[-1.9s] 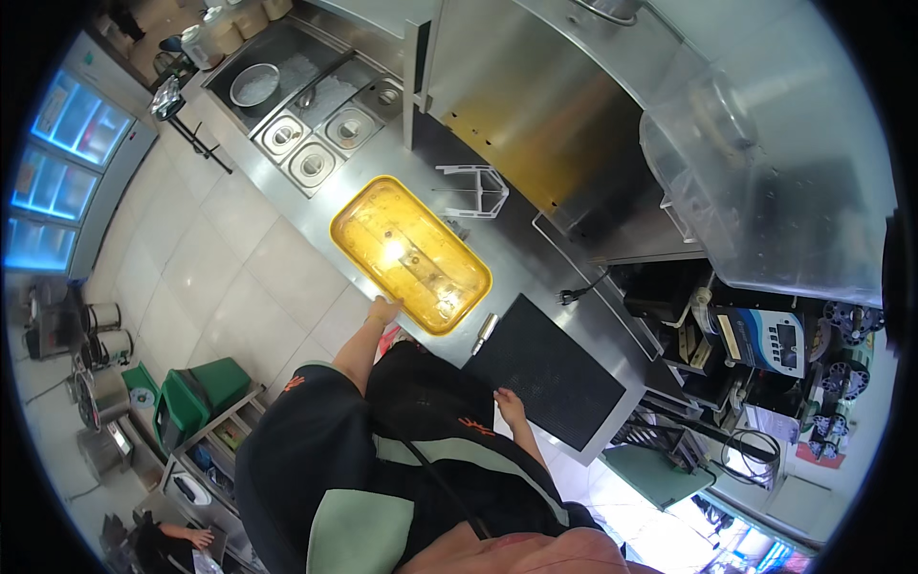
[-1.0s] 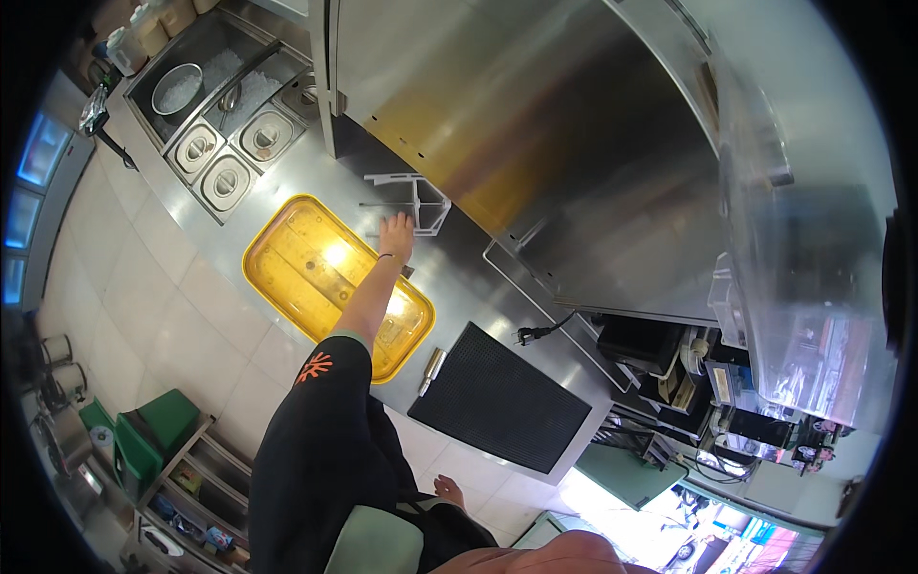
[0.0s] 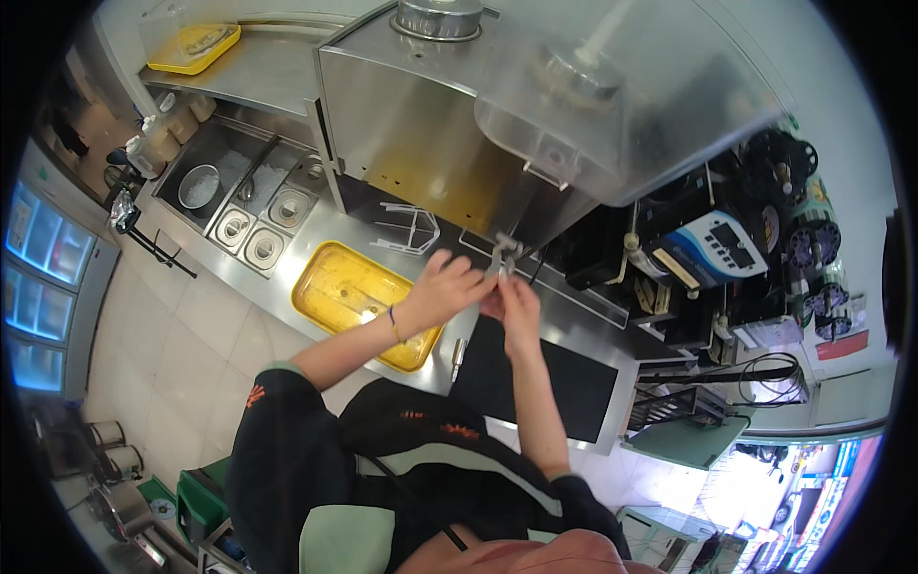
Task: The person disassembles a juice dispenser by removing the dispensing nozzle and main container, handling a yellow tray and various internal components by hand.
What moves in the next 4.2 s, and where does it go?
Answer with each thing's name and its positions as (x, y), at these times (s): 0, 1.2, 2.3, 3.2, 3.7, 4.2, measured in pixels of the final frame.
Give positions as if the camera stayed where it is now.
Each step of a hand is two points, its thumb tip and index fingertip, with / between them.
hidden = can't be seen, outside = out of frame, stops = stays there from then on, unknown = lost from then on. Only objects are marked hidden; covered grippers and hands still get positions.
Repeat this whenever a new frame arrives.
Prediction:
grey dispenser tap lever: (503, 258) (533, 201) (532, 217) (511, 188) (519, 217) (528, 202)
left hand: (473, 294)/(495, 278) (512, 198)/(522, 200) (517, 207)/(515, 199) (492, 175)/(491, 175) (482, 213)/(499, 224) (522, 195)/(514, 217)
right hand: (504, 279)/(493, 279) (541, 207)/(526, 215) (537, 216)/(525, 226) (535, 222)/(517, 212) (532, 193)/(521, 215) (553, 188)/(524, 195)

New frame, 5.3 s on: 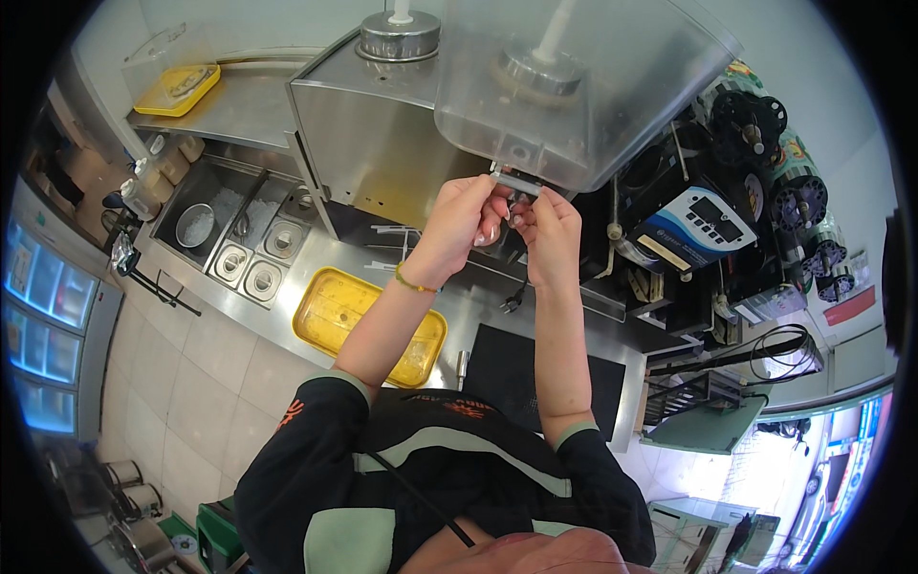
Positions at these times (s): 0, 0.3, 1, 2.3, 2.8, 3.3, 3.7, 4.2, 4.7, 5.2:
grey dispenser tap lever: (511, 191) (503, 210) (495, 186) (497, 180) (511, 175) (509, 172) (511, 181) (517, 183) (515, 187) (514, 192)
steel cylindrical valve plunger: (462, 366) (462, 366) (462, 366) (513, 373) (499, 468) hidden outside (526, 90) (537, 118) (529, 139)
left hand: (491, 178)/(502, 205) (494, 204)/(492, 224) (475, 165)/(473, 160) (494, 172)/(479, 161) (506, 169)/(493, 159) (509, 168)/(488, 160) (508, 175)/(486, 167) (508, 172)/(486, 167) (508, 172)/(485, 168) (489, 181)/(480, 179)
right hand: (529, 189)/(517, 189) (511, 208)/(507, 200) (522, 223)/(520, 237) (520, 401)/(503, 405) (481, 476)/(476, 448) unknown

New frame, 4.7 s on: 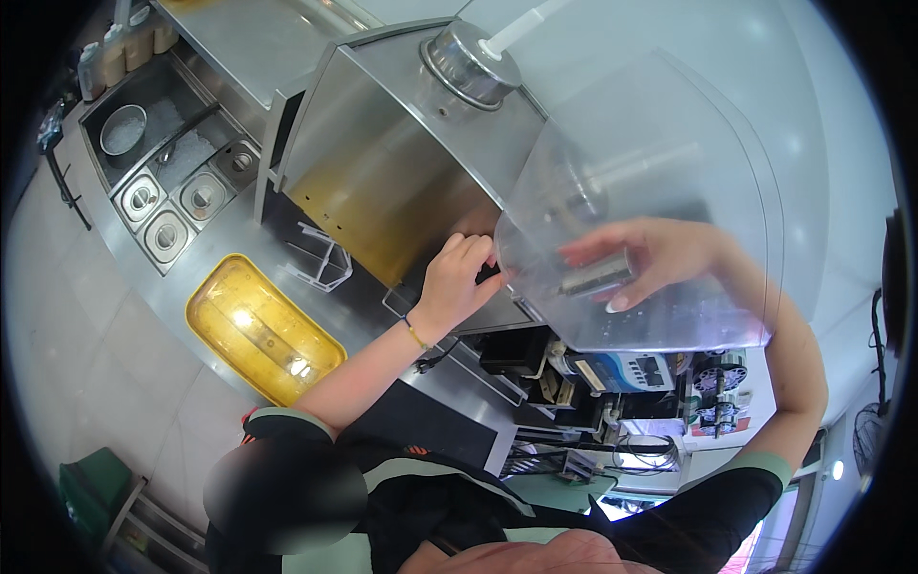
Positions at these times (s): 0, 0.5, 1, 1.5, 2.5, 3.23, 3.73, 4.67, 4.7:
grey dispenser tap lever: (507, 293) (503, 296) (522, 280) (511, 294) (512, 289) (512, 281) (498, 301) stops
steel cylindrical valve plunger: (595, 276) (574, 293) stops
left hand: (507, 275)/(488, 263) (484, 275)/(472, 265) (467, 299)/(510, 285) (465, 332)/(502, 316) (477, 336)/(511, 287) (481, 338)/(497, 274) (262, 460)/(250, 443) (252, 503)/(227, 484) (248, 504)/(221, 484)
right hand: (617, 310)/(573, 261) (623, 282)/(583, 249) (636, 236)/(602, 198) (638, 210)/(610, 187) (647, 199)/(619, 182) (652, 185)/(621, 166) (803, 197)/(797, 160) (312, 456)/(303, 440) (314, 459)/(305, 443)

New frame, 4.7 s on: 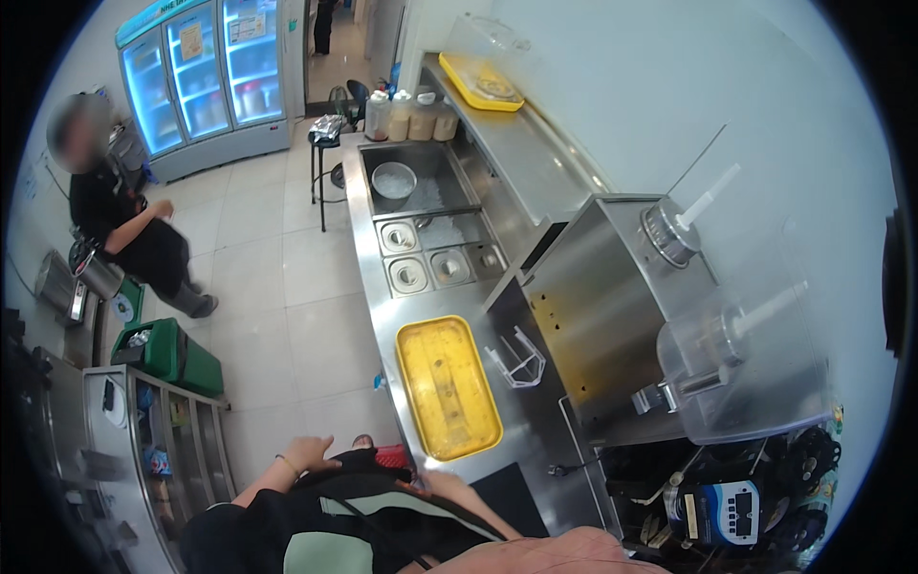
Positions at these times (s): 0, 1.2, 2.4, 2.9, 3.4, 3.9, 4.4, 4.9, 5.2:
empty yellow tray: (448, 387) (449, 384) (538, 528) stops
clear plastic dispenser tank: (486, 55) (486, 55) (486, 55) (486, 55) (436, 327) (466, 368) (491, 413) (491, 451) (495, 444)
translucent rubber gasket ring: (496, 89) (496, 89) (496, 89) (496, 89) (496, 89) (496, 89) (417, 372) (353, 286) (331, 293)
left hand: (340, 467)/(331, 441) (416, 391)/(402, 387) (464, 476)/(477, 473) (281, 272)/(280, 261) (345, 363)/(344, 360) (395, 368)/(393, 368) (409, 377)/(407, 371) (341, 285)/(338, 292) (328, 282)/(324, 284)
right hand: (418, 491)/(420, 477) (484, 391)/(527, 379) (504, 528)/(518, 534) (491, 419)/(502, 403) (419, 350)/(448, 330) (490, 355)/(492, 383) (508, 431)/(519, 453) (495, 460)/(506, 478) (496, 441)/(504, 460)

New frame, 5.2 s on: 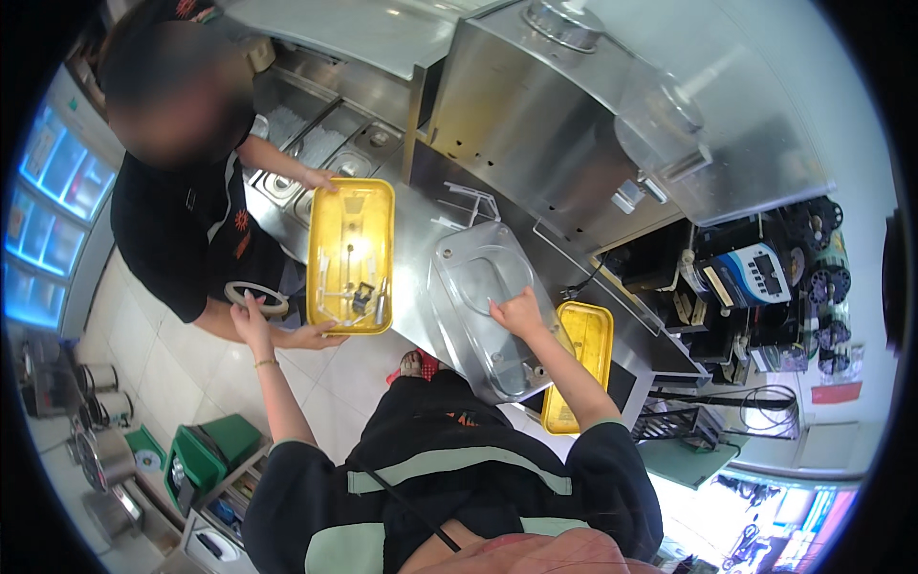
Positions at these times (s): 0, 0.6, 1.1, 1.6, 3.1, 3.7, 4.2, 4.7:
clear plastic dispenser tank: (493, 309) (525, 322) (522, 312) (532, 306) stops
yellow tray with dispenser parts: (351, 255) (351, 255) (351, 255) (351, 255) (351, 255) (279, 321) (355, 304) (400, 309)
translucent rubber gasket ring: (257, 298) (249, 318) (243, 365) (204, 398) (156, 412) (138, 387) stops
left hand: (247, 292)/(247, 295) (224, 310)/(230, 315) (247, 314)/(248, 314) (189, 345)/(195, 347) (192, 387)/(193, 380) (315, 385)/(310, 378) (393, 375)/(390, 365) (414, 372)/(410, 361)
right hand: (492, 304)/(510, 316) (534, 314)/(543, 328) (518, 338)/(536, 316) (530, 334)/(547, 314) (534, 337)/(550, 315) (380, 351)/(393, 336) (419, 343)/(421, 342) (443, 348)/(441, 354)

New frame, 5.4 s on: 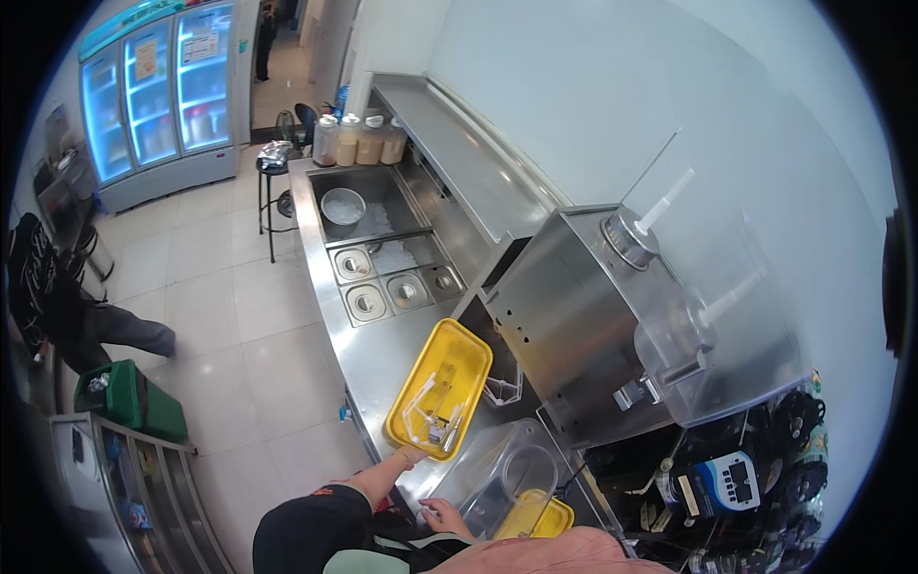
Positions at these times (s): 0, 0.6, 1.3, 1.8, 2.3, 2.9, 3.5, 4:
empty yellow tray: (536, 519) (536, 519) (536, 519) (512, 549) (508, 541) hidden hidden hidden
clear plastic dispenser tank: (502, 476) (505, 476) (507, 492) (511, 497) (513, 488) (516, 475) stops
left hand: (432, 454)/(424, 456) (298, 497)/(285, 495) (488, 507)/(511, 485) (475, 526)/(509, 502) unknown
right hand: (422, 512)/(420, 502) (483, 486)/(525, 470) (460, 538)/(493, 530) outside (483, 567)/outside (500, 527)/(513, 532) (513, 533)/(516, 538) (507, 538)/(505, 543)

